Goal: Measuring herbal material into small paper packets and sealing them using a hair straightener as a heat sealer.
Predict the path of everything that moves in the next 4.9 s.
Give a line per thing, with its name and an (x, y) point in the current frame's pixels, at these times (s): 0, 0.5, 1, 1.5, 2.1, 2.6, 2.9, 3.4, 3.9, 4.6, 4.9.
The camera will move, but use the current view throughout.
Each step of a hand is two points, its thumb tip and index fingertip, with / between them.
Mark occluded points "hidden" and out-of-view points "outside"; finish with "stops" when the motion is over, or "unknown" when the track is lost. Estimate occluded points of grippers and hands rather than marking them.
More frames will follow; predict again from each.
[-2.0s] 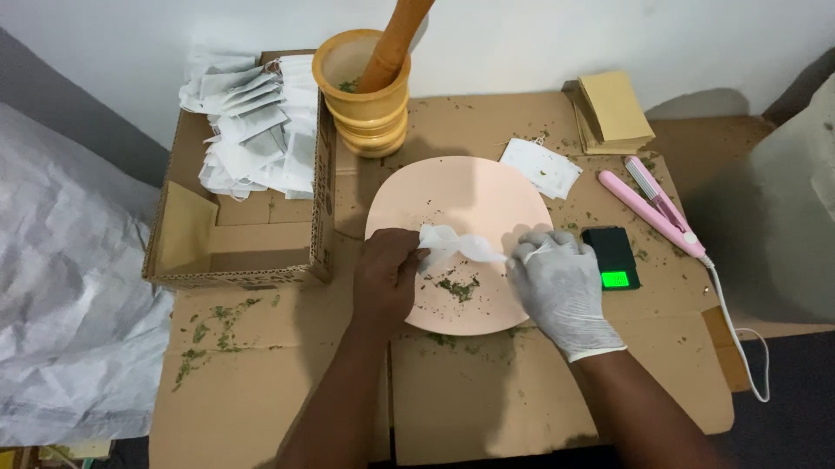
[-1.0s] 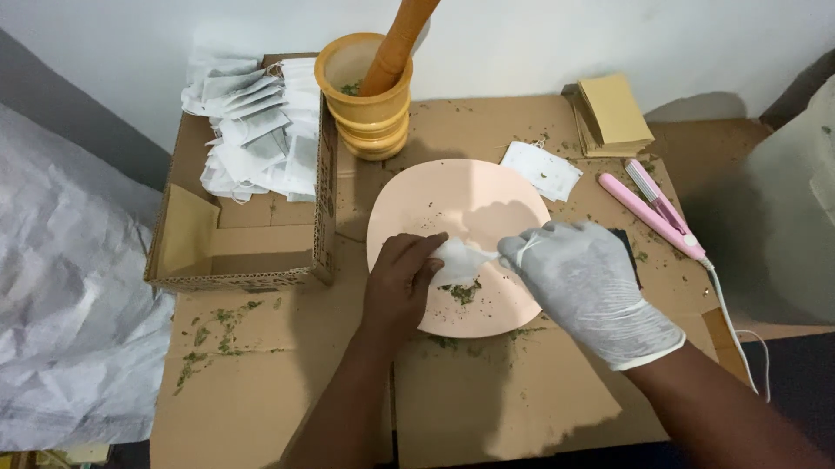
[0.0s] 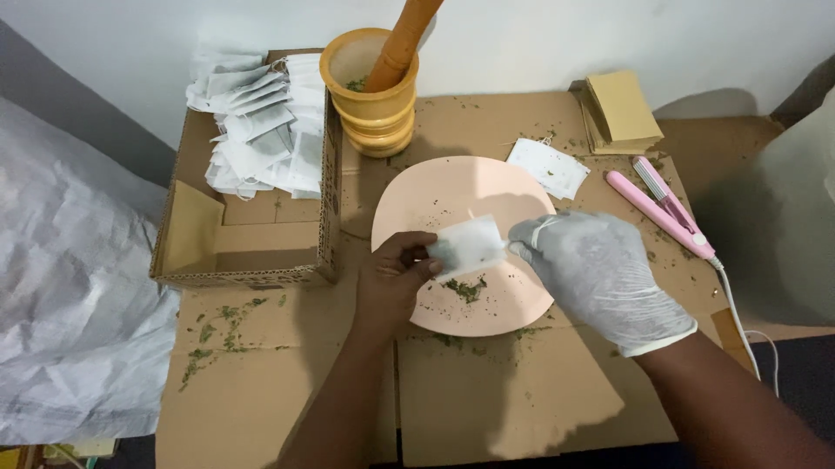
white paper packet with herbs: (466, 246) (466, 248) (468, 250) (462, 248) (451, 251) (447, 251) (436, 242) (412, 225) (420, 229) (465, 247) (478, 251)
white plastic spoon: (505, 245) (505, 251) (505, 253) (503, 251) (498, 253) (504, 256) (513, 250) (513, 257) (488, 259) stops
left hand: (439, 263)/(431, 240) (437, 263)/(431, 240) (435, 261)/(432, 242) (430, 258)/(425, 240) (449, 267)/(435, 236) (438, 262)/(428, 238) (428, 260)/(414, 230) (413, 245)/(390, 205) (409, 244)/(395, 213) (445, 260)/(435, 236) (458, 271)/(446, 240)
right hand: (519, 247)/(541, 256) (515, 255)/(524, 261) (516, 253)/(510, 254) (520, 252)/(514, 251) (518, 253)/(509, 250) (522, 258)/(516, 253) (536, 259)/(531, 257) (531, 264)/(532, 257) (475, 249)/(476, 231) (487, 236)/(487, 217) (503, 243)/(504, 226)

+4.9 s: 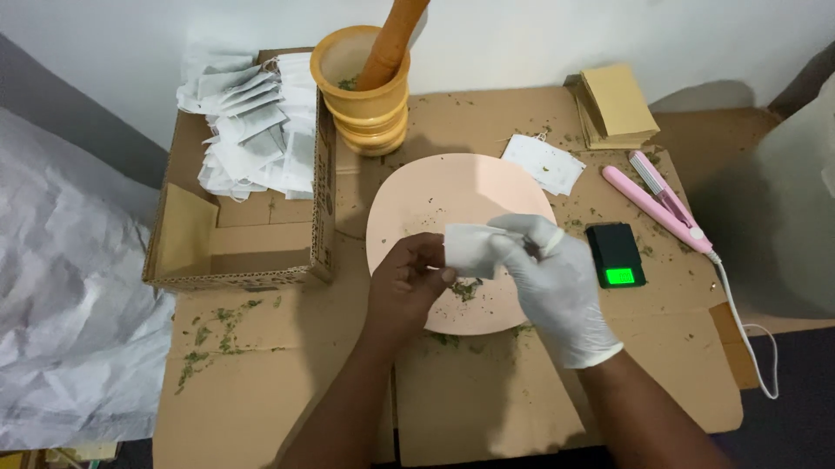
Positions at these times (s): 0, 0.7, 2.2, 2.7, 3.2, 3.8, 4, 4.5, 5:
white paper packet with herbs: (471, 250) (642, 225) (623, 239) stops
left hand: (451, 271)/(438, 239) (420, 252)/(411, 230) (417, 253)/(411, 232) (409, 249)/(402, 228) stops
right hand: (495, 241)/(497, 225) (659, 206)/(665, 222) (705, 226)/(697, 212) (713, 243)/(714, 228) (712, 244)/(711, 229) (709, 241)/(709, 228) (708, 242)/(709, 228) (709, 241)/(706, 228) (702, 245)/(704, 228)

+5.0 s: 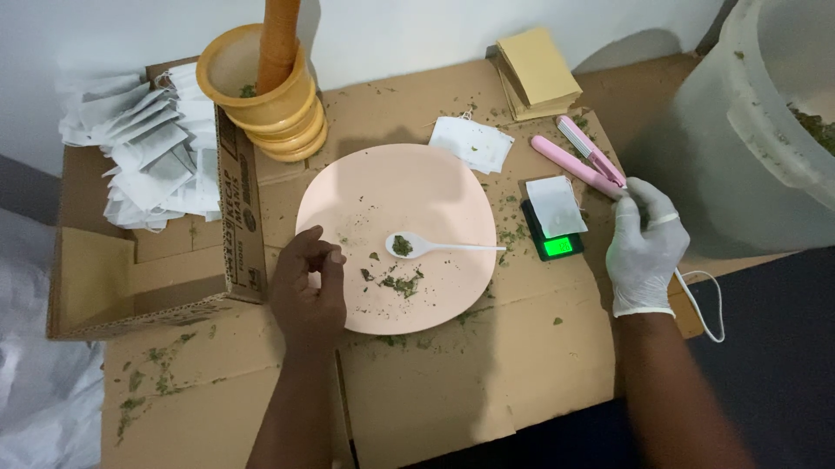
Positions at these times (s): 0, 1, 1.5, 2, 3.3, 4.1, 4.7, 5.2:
white paper packet with herbs: (556, 206) (550, 203) (407, 267) (354, 260) (369, 273) (326, 261) (334, 268) (335, 269)
left hand: (333, 253)/(321, 234) (340, 256)/(328, 235) (398, 263)/(397, 251) (336, 262)/(337, 255) (354, 261)/(359, 248) (318, 257)/(311, 250) (328, 262)/(323, 257) (327, 261)/(318, 254)
right hand: (627, 200)/(628, 182) (578, 194)/(544, 173) (422, 245)/(395, 217) (387, 263)/(374, 221) (405, 255)/(391, 228) (598, 246)/(577, 236) (590, 241)/(574, 224) (582, 236)/(563, 221)

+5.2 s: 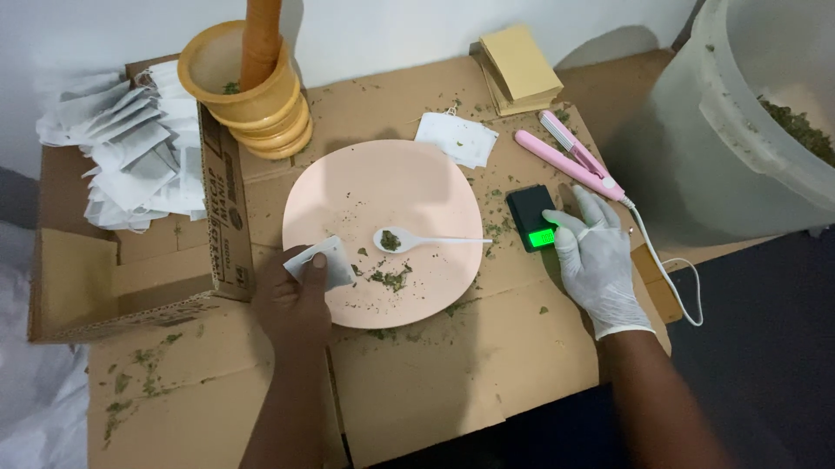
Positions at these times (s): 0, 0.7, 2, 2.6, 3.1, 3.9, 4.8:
white paper packet with herbs: (324, 264) (323, 261) (324, 259) (323, 261) (383, 249) (460, 226) (534, 193)
left hand: (315, 256)/(306, 249) (317, 258)/(309, 251) (317, 253)/(312, 246) (321, 255)/(314, 249) (376, 237)/(376, 230) (400, 255)/(391, 236) (294, 326)/(285, 313)
right hand: (564, 226)/(546, 212) (563, 226)/(545, 212) (587, 221)/(564, 206) (605, 227)/(574, 211) (463, 256)/(466, 223) (482, 232)/(489, 191) (557, 195)/(552, 169)

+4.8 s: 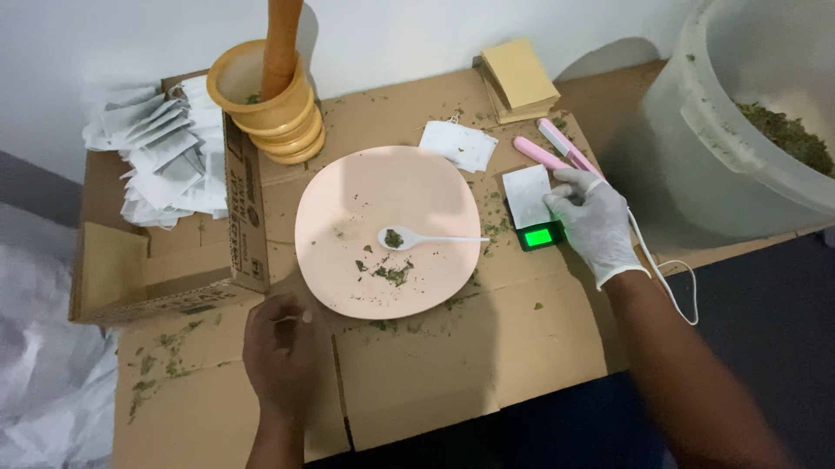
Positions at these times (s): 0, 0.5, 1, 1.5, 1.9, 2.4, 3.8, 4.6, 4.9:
white paper packet with herbs: (530, 195) (529, 198) (529, 198) (529, 198) (529, 198) (529, 198) (516, 201) (387, 253) (330, 248)
left hand: (303, 314)/(295, 302) (303, 317)/(295, 299) (299, 316)/(292, 301) (295, 319)/(291, 303) (295, 318)/(292, 304) (296, 318)/(288, 303) (320, 306)/(310, 287) (400, 257)/(382, 240) (342, 249)/(325, 239)
right hand: (551, 197)/(546, 173) (574, 198)/(543, 166) (573, 193)/(569, 177) (574, 193)/(569, 178) (573, 193)/(569, 179) (573, 194)/(570, 180) (539, 178)/(526, 159) (452, 222)/(445, 185) (568, 202)/(560, 181)

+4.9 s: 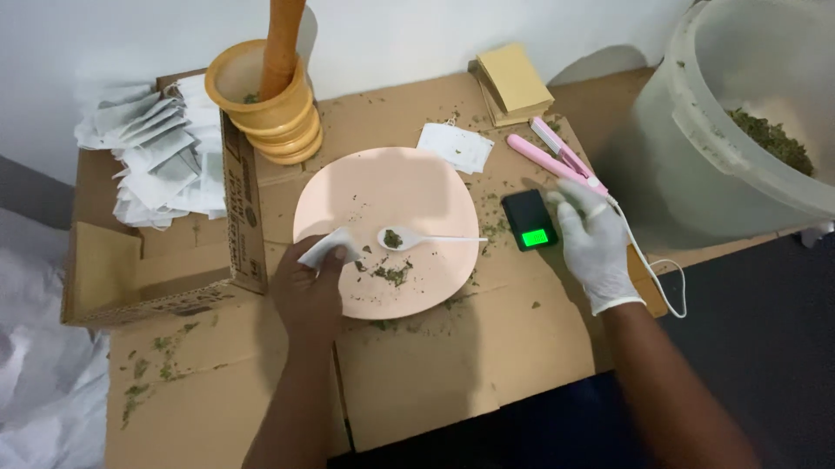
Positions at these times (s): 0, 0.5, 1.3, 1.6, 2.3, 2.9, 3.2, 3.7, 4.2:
white paper packet with herbs: (330, 249) (320, 263) (324, 265) (326, 265) stops
left hand: (343, 250)/(326, 239) (332, 265)/(308, 252) (342, 267)/(315, 256) (343, 270)/(315, 257) (348, 269)/(316, 253) (352, 272)/(318, 252) (354, 273)/(319, 252) (337, 264)/(331, 257) (337, 262)/(315, 250)
right hand: (563, 204)/(556, 183) (556, 226)/(549, 200) (553, 224)/(541, 203) (556, 223)/(542, 203) (568, 222)/(565, 199) (566, 226)/(561, 202) (583, 221)/(583, 192) (585, 219)/(592, 188) (549, 228)/(552, 198)

